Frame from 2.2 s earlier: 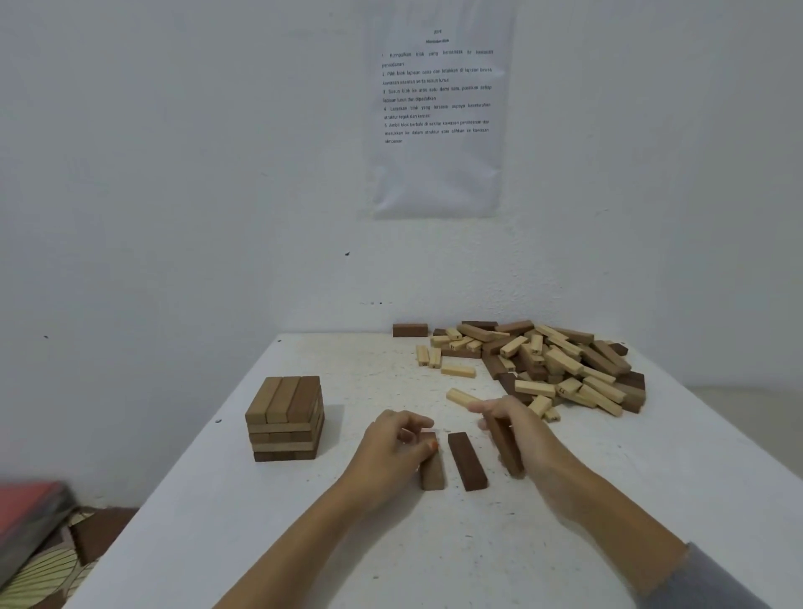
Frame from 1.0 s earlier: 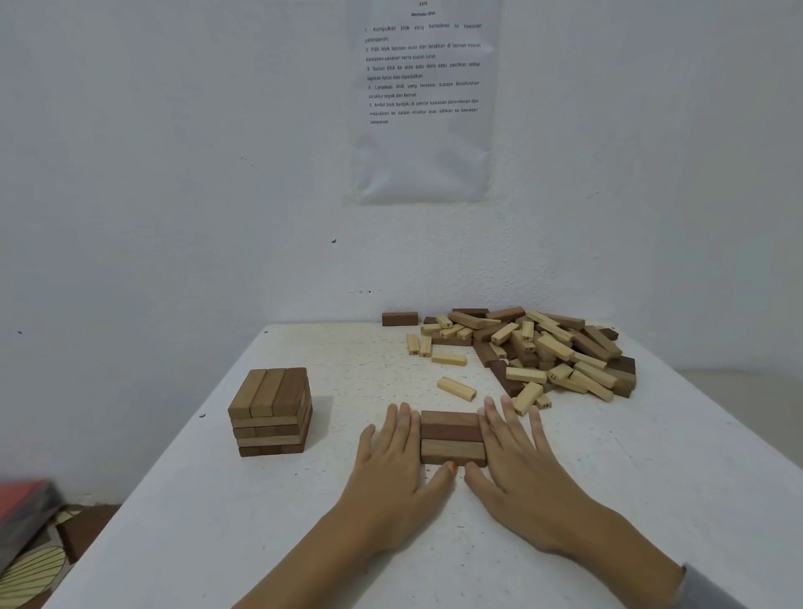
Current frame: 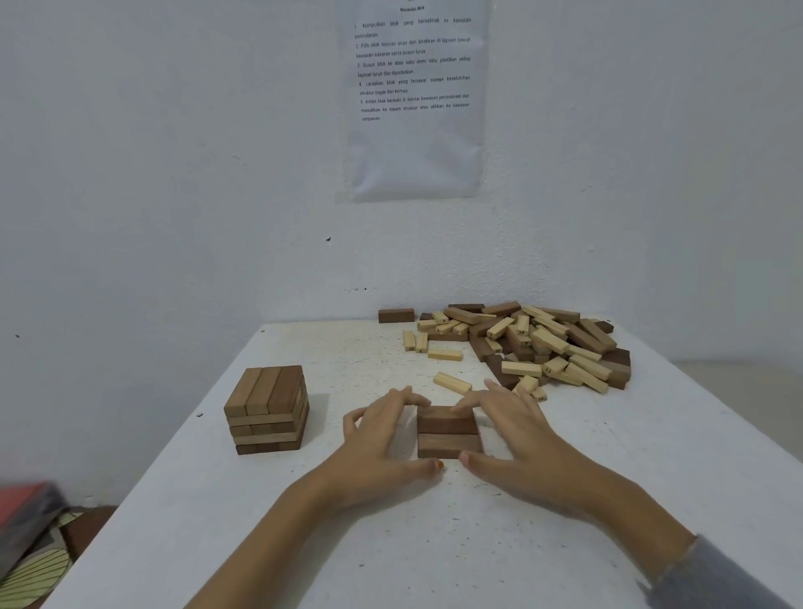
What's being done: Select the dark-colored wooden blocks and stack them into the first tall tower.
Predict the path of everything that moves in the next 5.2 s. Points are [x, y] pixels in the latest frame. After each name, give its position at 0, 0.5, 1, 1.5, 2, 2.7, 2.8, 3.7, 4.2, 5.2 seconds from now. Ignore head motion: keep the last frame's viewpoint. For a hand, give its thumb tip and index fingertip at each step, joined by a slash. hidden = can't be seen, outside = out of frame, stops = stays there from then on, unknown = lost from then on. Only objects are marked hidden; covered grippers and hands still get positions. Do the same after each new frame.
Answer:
medium brown wooden block: [449, 445] [449, 445] [451, 439] [403, 359] [261, 354] [259, 386] [259, 389] stops
dark reddish-brown wooden block: [448, 426] [447, 428] [448, 417] [401, 338] [265, 336] [263, 370] stops
brown wooden block: [445, 412] [446, 413] [444, 401] [398, 323] [269, 323] [268, 357] [267, 360] stops
left hand: [443, 458]/[437, 403] [438, 455]/[430, 424] [440, 451]/[423, 396] [384, 373]/[361, 313] [245, 366]/[232, 306] [245, 395]/[242, 339] [245, 399]/[242, 340] [216, 361]/[223, 327] [223, 369]/[239, 348] [228, 365]/[238, 346]
right hand: [458, 448]/[448, 412] [459, 456]/[450, 422] [466, 453]/[461, 395] [418, 378]/[427, 317] [284, 363]/[297, 301] [278, 396]/[290, 343] [279, 398]/[289, 346] [268, 410]/[294, 332] [277, 392]/[309, 347] [275, 374]/[305, 333]

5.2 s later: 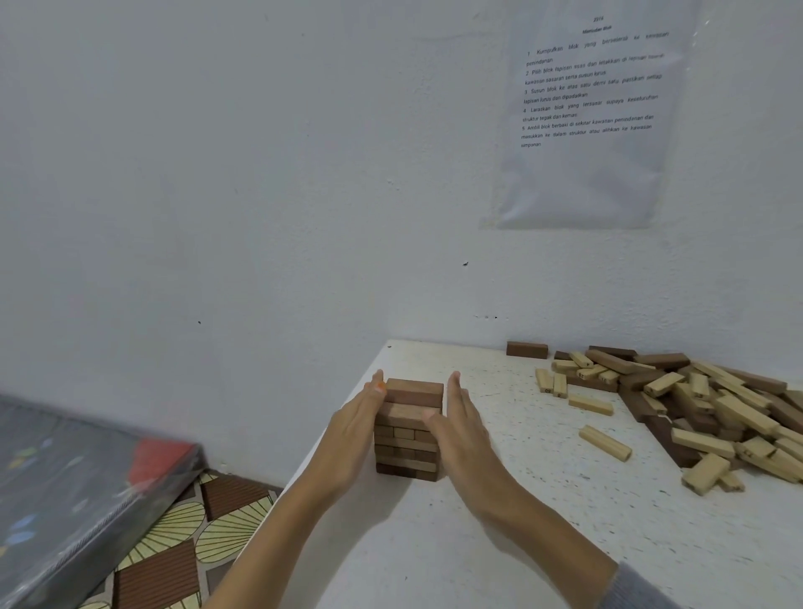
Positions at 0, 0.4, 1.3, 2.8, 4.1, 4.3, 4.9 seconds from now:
reddish-brown wooden block: hidden hidden hidden hidden [651, 466] [610, 515] [598, 530]
tan wooden block: hidden hidden hidden hidden [702, 492] [648, 531] [636, 539]
medium brown wooden block: hidden hidden hidden hidden [734, 458] [678, 495] [668, 545]
left hand: [381, 384]/[385, 364] [411, 387]/[420, 346] [675, 358]/[681, 352] [726, 348]/[725, 342] [648, 432]/[669, 412] [606, 480]/[626, 460] [630, 578]/[609, 466]
right hand: [426, 402]/[452, 362] [488, 358]/[482, 329] outside [795, 397]/[802, 394] [671, 447]/[662, 445] [621, 488]/[614, 485] [646, 494]/[626, 486]

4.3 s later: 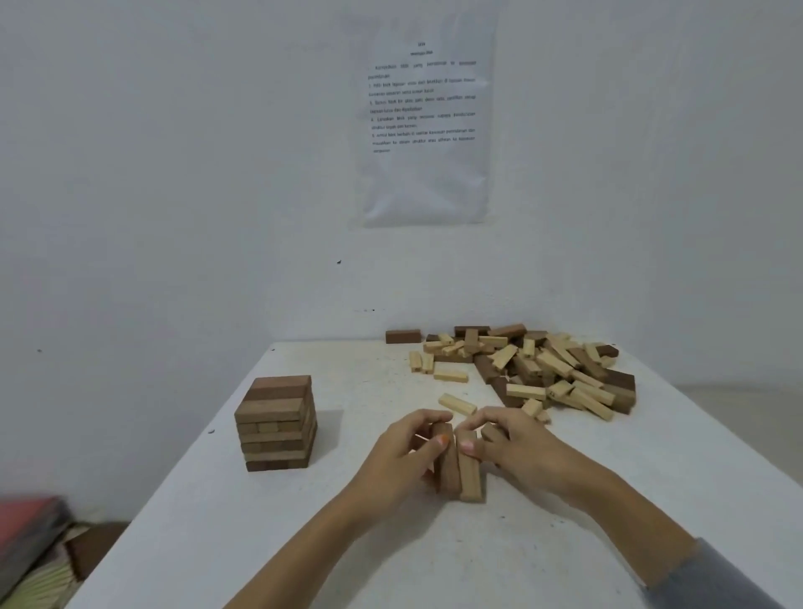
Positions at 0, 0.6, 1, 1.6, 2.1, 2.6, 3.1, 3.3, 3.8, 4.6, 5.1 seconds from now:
reddish-brown wooden block: [447, 462] [435, 476] [438, 474] [436, 474] [434, 475] [435, 474] [435, 475] [435, 475] [416, 437] [250, 365] [249, 386]
tan wooden block: [469, 467] [461, 475] [462, 474] [457, 476] [455, 476] [456, 476] [455, 477] [456, 476] [439, 436] [272, 363] [269, 384]
medium brown wooden block: [496, 434] [491, 475] [489, 475] [478, 473] [476, 473] [477, 473] [477, 474] [477, 475] [465, 436] [294, 364] [290, 383]
left hand: [443, 434]/[458, 415] [454, 507]/[445, 423] [459, 507]/[450, 424] [457, 508]/[446, 424] [456, 506]/[442, 419] [455, 510]/[442, 419] [457, 511]/[444, 419] [451, 514]/[442, 418] [435, 478]/[424, 363] [262, 394]/[272, 310] [259, 407]/[269, 338]
right hand: [456, 438]/[453, 437] [476, 439]/[462, 436] [484, 516]/[461, 420] [469, 512]/[454, 417] [467, 512]/[455, 410] [463, 513]/[455, 400] [462, 513]/[454, 404] [464, 517]/[453, 407] [448, 495]/[442, 373] [266, 398]/[279, 316] [263, 412]/[276, 339]

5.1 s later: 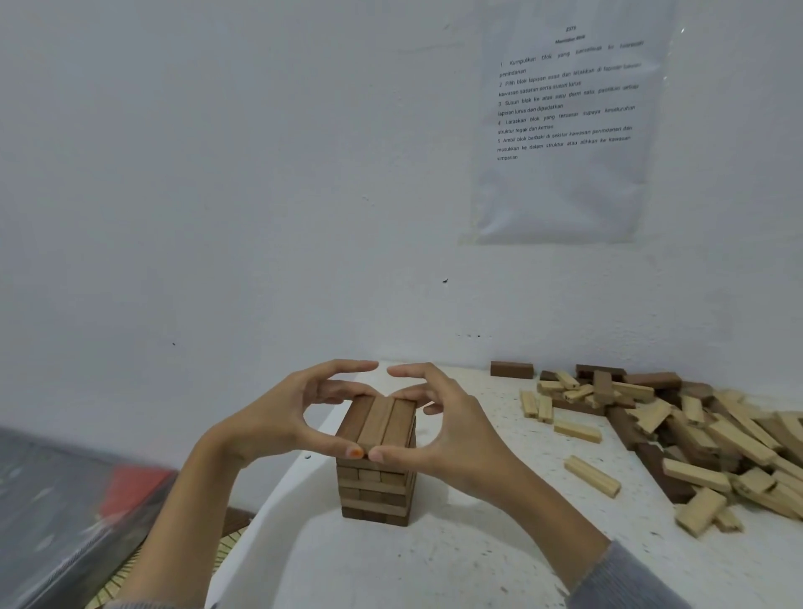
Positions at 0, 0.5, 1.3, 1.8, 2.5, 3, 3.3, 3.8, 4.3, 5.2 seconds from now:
very dark brown wooden block: hidden hidden hidden hidden hidden hidden hidden hidden [656, 472] [570, 386]
brown wooden block: hidden hidden hidden hidden hidden hidden hidden hidden [699, 443] [683, 438]
left hand: [364, 451]/[376, 368] [362, 456]/[377, 379] [359, 464]/[383, 386] [361, 462]/[383, 387] [364, 457]/[380, 372] [433, 306]/[452, 276] [633, 341]/[655, 323] [669, 437]/[680, 430] [638, 466]/[665, 453] [551, 377]/[564, 389]
right hand: [368, 459]/[385, 373] [369, 460]/[384, 378] [368, 464]/[383, 382] [370, 464]/[383, 387] [366, 458]/[389, 368] [539, 300]/[494, 311] [744, 323]/[690, 332] [766, 417]/[746, 413] [707, 426]/[695, 432] [688, 438]/[701, 456]

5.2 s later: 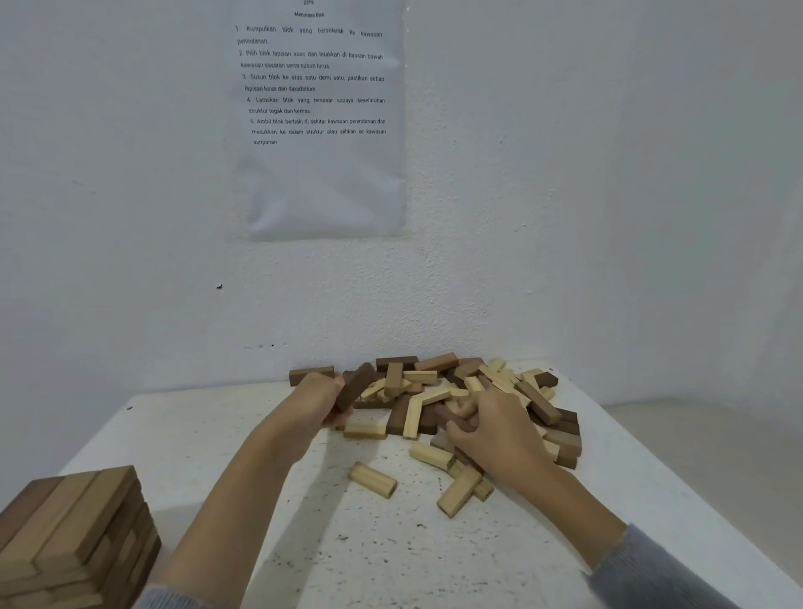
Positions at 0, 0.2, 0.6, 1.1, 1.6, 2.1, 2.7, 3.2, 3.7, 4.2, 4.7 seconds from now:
very dark brown wooden block: [354, 388] [351, 386] [355, 341] [355, 353] [344, 363] [364, 411] [339, 590] [335, 600] outside [370, 595] [368, 601]
dark brown wooden block: [397, 363] [397, 363] [397, 363] [386, 366] [390, 350] [398, 413] [374, 574] [371, 592] [375, 595] [367, 564] [363, 567]
brown wooden block: [448, 418] [447, 397] [446, 339] [407, 353] [411, 343] [432, 388] [403, 519] [422, 555] [393, 583] [362, 546] [358, 549]
left hand: [337, 381]/[352, 392] [339, 376]/[369, 389] [355, 336]/[368, 339] [356, 347]/[367, 350] [344, 359]/[351, 360] [362, 402]/[375, 395] [340, 569]/[348, 531] [305, 582]/[336, 526] outside/[343, 537] outside/[317, 518] outside/[314, 519]
right hand: [451, 418]/[461, 432] [441, 393]/[454, 384] [418, 347]/[419, 344] [389, 361]/[400, 361] [386, 353]/[396, 352] [393, 388]/[394, 381] [358, 528]/[360, 524] [404, 535]/[392, 524] outside/[358, 516] outside/[403, 502] outside/[401, 499]

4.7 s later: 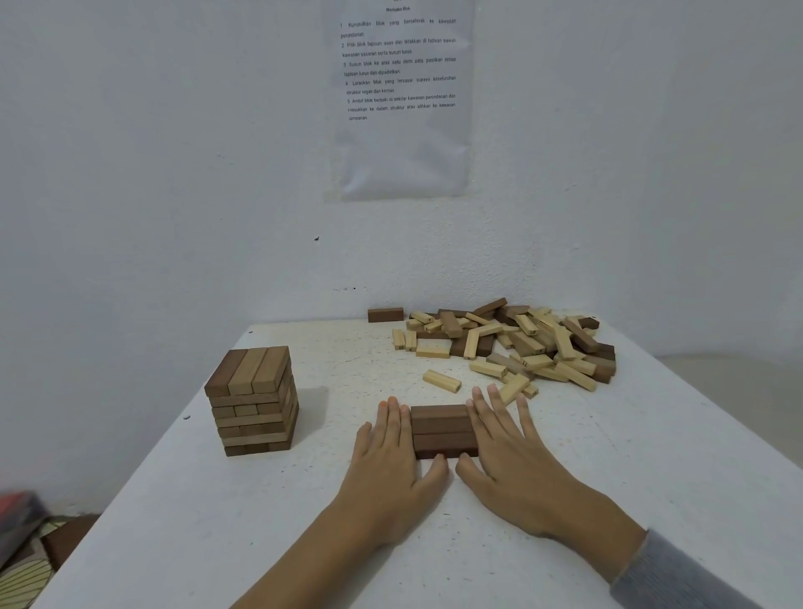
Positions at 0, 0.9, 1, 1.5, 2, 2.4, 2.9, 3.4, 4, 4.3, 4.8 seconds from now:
very dark brown wooden block: [445, 446] [446, 446] [445, 446] [446, 446] [449, 434] [433, 374] [281, 296] [248, 350] [247, 367] stops
dark brown wooden block: [442, 426] [443, 426] [443, 427] [442, 427] [444, 413] [427, 353] [282, 278] [249, 334] [249, 351] stops
brown wooden block: [439, 411] [439, 411] [439, 412] [438, 412] [441, 398] [423, 338] [285, 267] [250, 322] [250, 339] stops
left hand: [440, 455]/[404, 396] [434, 463]/[431, 425] [426, 457]/[426, 427] [431, 455]/[422, 418] [430, 448]/[412, 388] [408, 388]/[383, 336] [253, 304]/[232, 257] [223, 360]/[208, 317] [221, 378]/[215, 332] [223, 379]/[216, 333] [225, 379]/[223, 334]
right hand: [463, 454]/[467, 388] [458, 452]/[453, 425] [460, 452]/[454, 428] [460, 453]/[451, 421] [467, 443]/[470, 392] [454, 390]/[463, 339] [302, 308]/[325, 245] [267, 355]/[282, 308] [261, 372]/[279, 325] stops

